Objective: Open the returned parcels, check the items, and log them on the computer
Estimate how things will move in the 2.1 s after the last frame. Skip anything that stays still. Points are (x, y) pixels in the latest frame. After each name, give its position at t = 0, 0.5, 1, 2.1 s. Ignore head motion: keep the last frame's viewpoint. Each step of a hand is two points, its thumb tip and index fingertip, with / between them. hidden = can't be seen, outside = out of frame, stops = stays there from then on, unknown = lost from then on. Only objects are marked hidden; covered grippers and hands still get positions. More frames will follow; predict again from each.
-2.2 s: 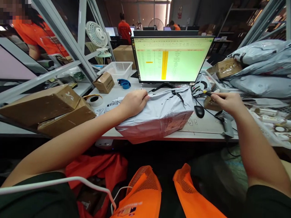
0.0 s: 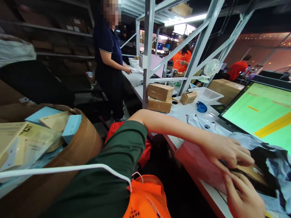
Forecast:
large grey plastic mailer bag: (223, 156) (207, 141) (208, 142) (205, 135)
left hand: (233, 177)/(226, 171) (224, 171)/(212, 162) (226, 143)/(212, 141) (226, 143)/(218, 146)
right hand: (223, 175)/(221, 176) (201, 162)/(201, 158) (237, 191)/(235, 208) outside

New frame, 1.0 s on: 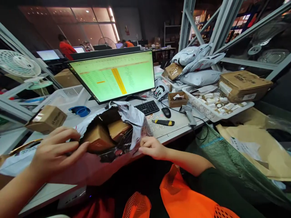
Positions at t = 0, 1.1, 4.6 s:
large grey plastic mailer bag: (100, 145) (91, 138) (97, 157)
small white mailer with black logo: (161, 91) (161, 91) outside
left hand: (90, 145)/(85, 155) (95, 142)/(96, 150) outside
right hand: (134, 153)/(145, 155) (164, 77)/(168, 78) unknown

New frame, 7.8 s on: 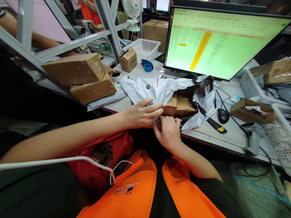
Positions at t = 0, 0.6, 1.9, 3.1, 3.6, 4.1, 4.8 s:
small open-ended cardboard box: (128, 60) (128, 60) (128, 60) (155, 67) (164, 76) (163, 78) (160, 70)
pink product box: hidden hidden hidden hidden hidden (155, 75) (147, 69)
large cardboard box with white squiggle logo: (168, 106) (168, 106) (152, 104) (156, 103) stops
left hand: (152, 110)/(148, 106) (120, 107)/(111, 108) (139, 71)/(138, 72) (148, 78)/(142, 68) (152, 86)/(147, 77) (151, 87)/(149, 74) (149, 84)/(138, 74)
right hand: (155, 125)/(157, 121) (165, 142)/(170, 149) (151, 108)/(146, 92) (156, 63)/(155, 56) (161, 70)/(164, 60) (167, 60)/(169, 67) (162, 58)/(163, 51)

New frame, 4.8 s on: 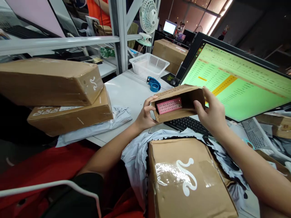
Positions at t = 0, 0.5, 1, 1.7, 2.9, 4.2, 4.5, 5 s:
small open-ended cardboard box: (178, 103) (173, 101) (168, 100) (147, 89) (141, 91) stops
pink product box: (169, 106) (161, 104) (175, 102) (205, 96) (169, 117) (165, 100) (145, 70) hidden
left hand: (166, 124)/(155, 110) (165, 117)/(159, 108) (164, 116)/(159, 107) (146, 99)/(134, 85) (161, 119)/(162, 115) (161, 110)/(156, 99) (145, 78)/(140, 70) (152, 87)/(146, 83)
right hand: (197, 102)/(197, 91) (156, 113)/(159, 99) unknown

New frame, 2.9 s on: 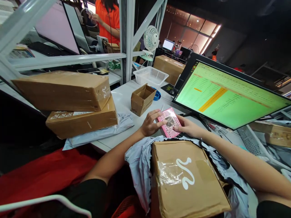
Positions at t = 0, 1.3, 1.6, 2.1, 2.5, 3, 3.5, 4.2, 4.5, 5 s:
small open-ended cardboard box: (143, 99) (143, 99) (143, 99) (143, 99) (145, 100) (144, 91) (147, 95) stops
pink product box: (169, 123) (166, 108) (149, 82) hidden hidden hidden hidden hidden hidden hidden
large cardboard box with white squiggle logo: (187, 177) (187, 177) (187, 177) (187, 177) (187, 177) (187, 177) (189, 178) (171, 176) outside (250, 153)
left hand: (162, 124)/(163, 121) (162, 116)/(158, 106) (148, 89)/(144, 82) (153, 97)/(148, 93) (153, 103)/(142, 89) (149, 101)/(136, 87) (196, 191)/(199, 167) (151, 201)/(162, 153) unknown
right hand: (174, 128)/(166, 115) (177, 118)/(174, 107) (232, 131)/(226, 115) unknown

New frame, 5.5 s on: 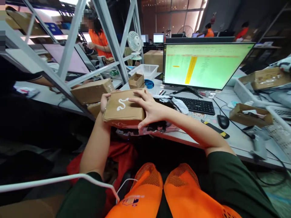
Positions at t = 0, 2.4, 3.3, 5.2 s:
large grey plastic mailer bag: (166, 115) (166, 115) (133, 130) (118, 110)
large cardboard box with white squiggle logo: (125, 108) (248, 122) (183, 116) (183, 116)
cardboard box with white shipping label: hidden (156, 108) (121, 127) (145, 109)
left hand: (113, 92)/(122, 91) (157, 116)/(153, 101) (116, 142)/(120, 118) (121, 116)/(121, 115)
right hand: (138, 131)/(128, 100) (249, 132)/outside (149, 141)/(150, 139) (133, 121)/(138, 110)

